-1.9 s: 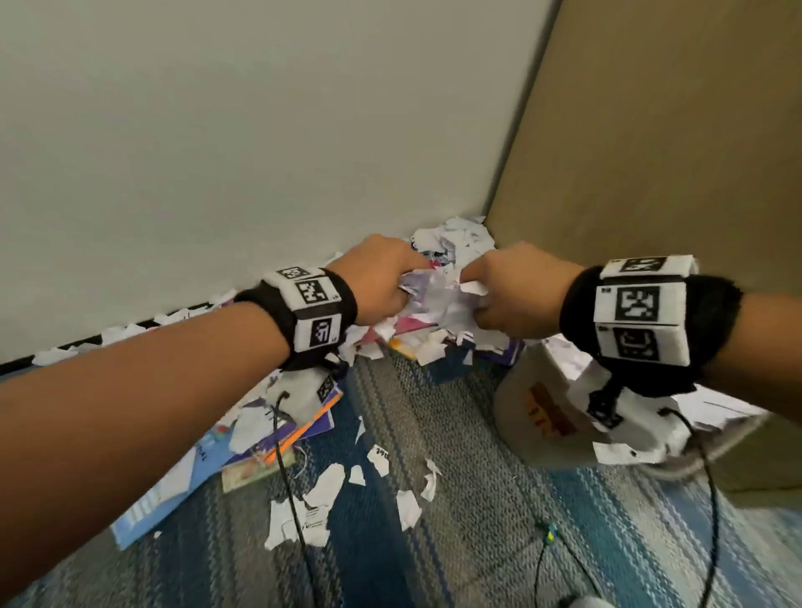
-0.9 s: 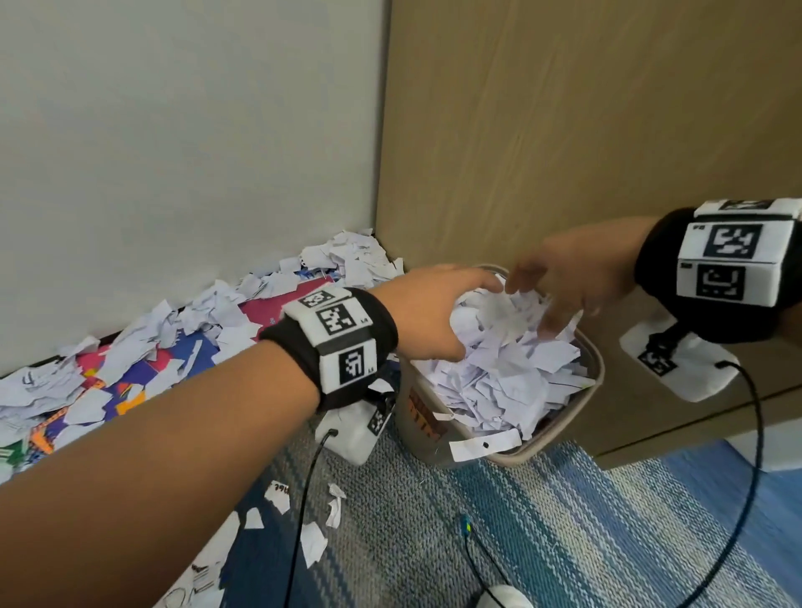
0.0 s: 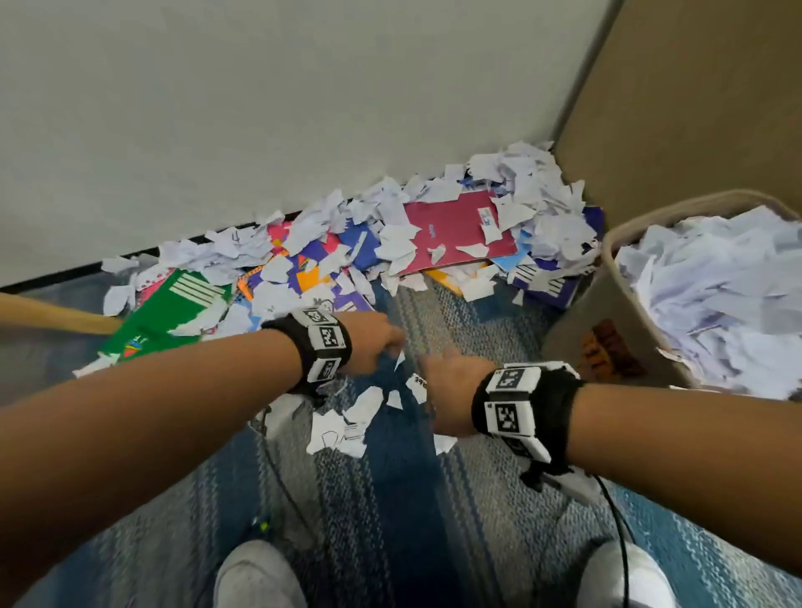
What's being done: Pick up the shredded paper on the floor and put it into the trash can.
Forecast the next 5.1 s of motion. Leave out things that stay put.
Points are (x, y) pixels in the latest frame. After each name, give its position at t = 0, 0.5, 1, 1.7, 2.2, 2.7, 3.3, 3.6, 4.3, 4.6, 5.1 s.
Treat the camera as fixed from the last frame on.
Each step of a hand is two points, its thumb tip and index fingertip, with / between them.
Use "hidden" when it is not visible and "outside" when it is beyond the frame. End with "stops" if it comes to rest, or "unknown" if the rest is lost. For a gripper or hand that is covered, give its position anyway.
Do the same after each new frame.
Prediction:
small handful of white paper scraps: (345, 424) (352, 450) (345, 440) (345, 429) (345, 432) (343, 429) (351, 455) (353, 455) (343, 464) (368, 334) (591, 121)
few small white paper scraps: (424, 404) (435, 425) (415, 389) (404, 379) (407, 378) (385, 407) (379, 411) (384, 424) (384, 444) (388, 387) (642, 198)
left hand: (375, 357)/(391, 353) (347, 441)/(411, 428) (362, 405)/(366, 410) (342, 406)/(357, 383) (323, 408)/(341, 400) (338, 404)/(326, 406) (342, 438)/(378, 427) (343, 436)/(354, 433) (336, 442)/(351, 440) (367, 330)/(361, 327) (603, 115)/(587, 119)
right hand: (432, 416)/(432, 382) (428, 458)/(434, 385) (436, 397)/(426, 397) (415, 389)/(402, 377) (407, 369)/(411, 369) (401, 402)/(388, 401) (386, 405)/(383, 404) (390, 414)/(378, 414) (400, 430)/(395, 430) (396, 369)/(403, 374) (637, 214)/(647, 223)

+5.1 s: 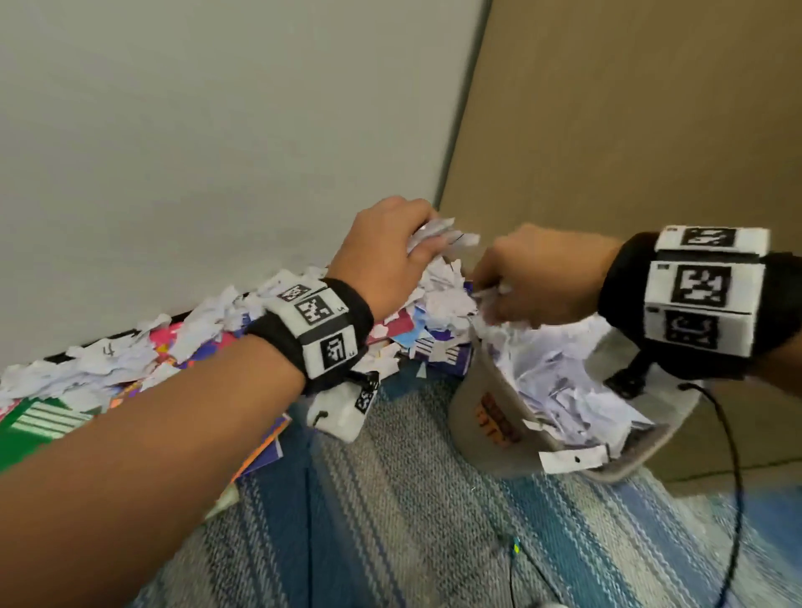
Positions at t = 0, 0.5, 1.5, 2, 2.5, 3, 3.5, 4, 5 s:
small handful of white paper scraps: (441, 234) (576, 341) hidden hidden hidden hidden hidden hidden hidden
few small white paper scraps: (489, 293) (608, 329) hidden hidden hidden hidden hidden hidden hidden
crumpled bunch of white paper scraps: hidden hidden hidden hidden (239, 303) (199, 323) (181, 332) (179, 331) (267, 223)
left hand: (446, 234)/(436, 235) (574, 355)/(578, 336) (580, 435)/(578, 404) (530, 270)/(511, 282) (182, 311)/(176, 308) (104, 363)/(41, 352) (150, 354)/(83, 353) (160, 352)/(146, 337) (218, 233)/(223, 235)
right hand: (487, 308)/(495, 315) (597, 336)/(593, 333) (606, 296)/(588, 291) (532, 235)/(528, 244) (290, 268)/(302, 266) (244, 317)/(273, 273) (184, 335)/(234, 292) (180, 347)/(189, 326) (302, 231)/(279, 222)

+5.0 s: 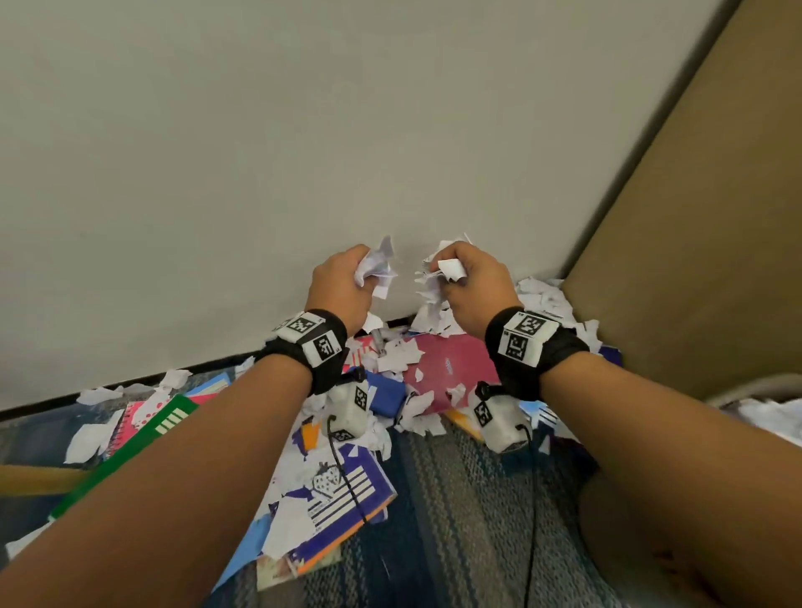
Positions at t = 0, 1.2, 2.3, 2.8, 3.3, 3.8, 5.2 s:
crumpled bunch of white paper scraps: (411, 268) (782, 506) hidden hidden hidden hidden hidden
large wad of shredded white paper: hidden hidden (567, 342) (567, 342) (547, 323) (459, 321) (367, 346)
left hand: (366, 276)/(371, 280) (790, 558)/(794, 508) (564, 303)/(565, 316) (383, 375)/(379, 357) (334, 399)/(297, 367) (342, 391)/(310, 365) (361, 350)/(337, 330)
right hand: (451, 283)/(432, 272) outside (608, 306)/(610, 306) (485, 358)/(515, 335) (512, 331)/(562, 324) (455, 350)/(451, 335) (385, 368)/(385, 343)

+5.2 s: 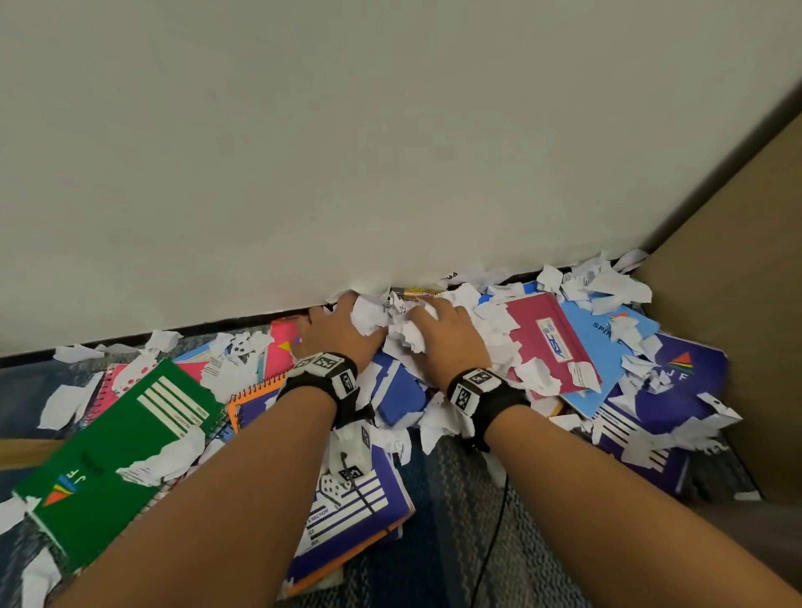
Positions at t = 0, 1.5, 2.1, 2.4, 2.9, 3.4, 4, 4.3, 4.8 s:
large wad of shredded white paper: (390, 322) (478, 235) outside outside outside outside outside outside outside
left hand: (382, 325)/(355, 297) (412, 243)/(411, 233) outside outside outside outside outside outside outside
right hand: (410, 348)/(412, 317) (523, 244)/(512, 204) outside outside outside outside outside unknown

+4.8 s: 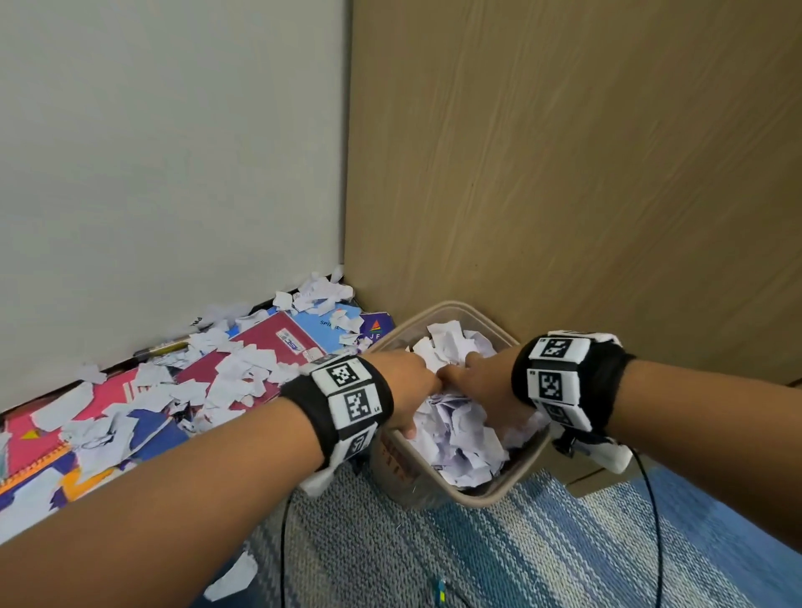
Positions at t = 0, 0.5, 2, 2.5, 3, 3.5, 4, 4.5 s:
large wad of shredded white paper: (451, 389) (453, 371) stops
fistful of white paper scraps: (232, 577) (232, 577) (232, 577) (237, 578) (227, 486) (226, 381) (254, 366) (257, 378)
left hand: (410, 432)/(432, 388) (411, 407)/(446, 339) (246, 438)/(248, 438) (223, 600)/(273, 538) (230, 465)/(238, 466) (243, 395)/(208, 373) (282, 391)/(266, 336) (276, 396)/(274, 365)
right hand: (508, 440)/(450, 379) (514, 361)/(441, 332) (268, 467)/(282, 458) (311, 465)/(334, 416) (317, 443)/(320, 413) (314, 446)/(310, 435) (285, 432)/(296, 395) (288, 427)/(291, 397)

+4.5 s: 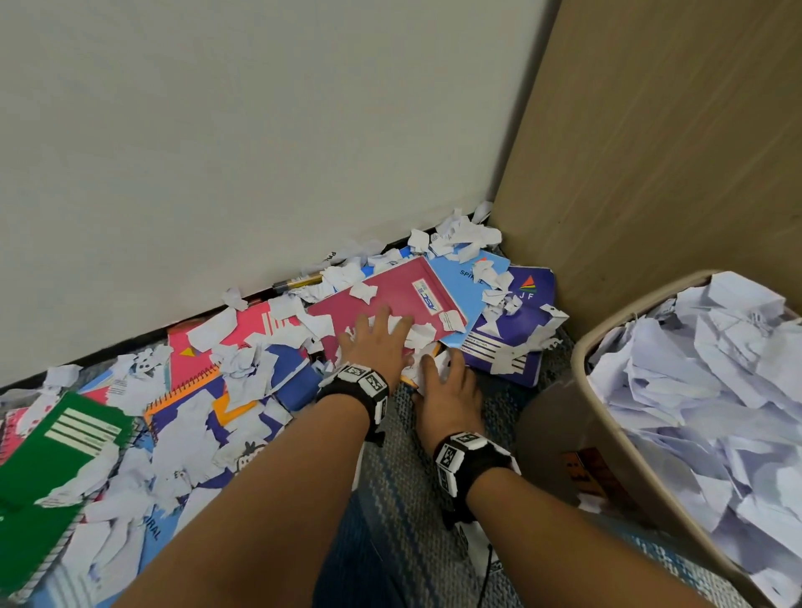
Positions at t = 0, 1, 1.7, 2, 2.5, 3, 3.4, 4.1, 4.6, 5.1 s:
fistful of white paper scraps: (396, 331) (345, 355) (269, 333) (241, 347) (228, 352) (241, 350) (236, 359) (244, 339) (230, 358) (242, 342)
loose clump of white paper scraps: (429, 364) (417, 336) (336, 400) (318, 410) (324, 415) (325, 406) (322, 404) (339, 430) (318, 436) (329, 443)
maroon notebook: (391, 307) (391, 307) (380, 319) (374, 310) (375, 313) (372, 315) (372, 315) (375, 324) (369, 316) (368, 320)
left hand: (411, 352)/(409, 316) (358, 357)/(353, 356) (284, 325)/(279, 329) (262, 340)/(257, 342) (258, 340)/(251, 345) (261, 343)/(258, 343) (262, 347)/(254, 351) (267, 330)/(261, 331) (257, 347)/(247, 352) (267, 331)/(258, 334)
right hand: (422, 389)/(426, 355) (420, 369)/(406, 331) (339, 429)/(336, 383) (301, 431)/(319, 362) (326, 419)/(326, 404) (322, 434)/(318, 372) (317, 410)/(305, 352) (351, 442)/(343, 411) (305, 426)/(305, 367) (339, 449)/(346, 419)

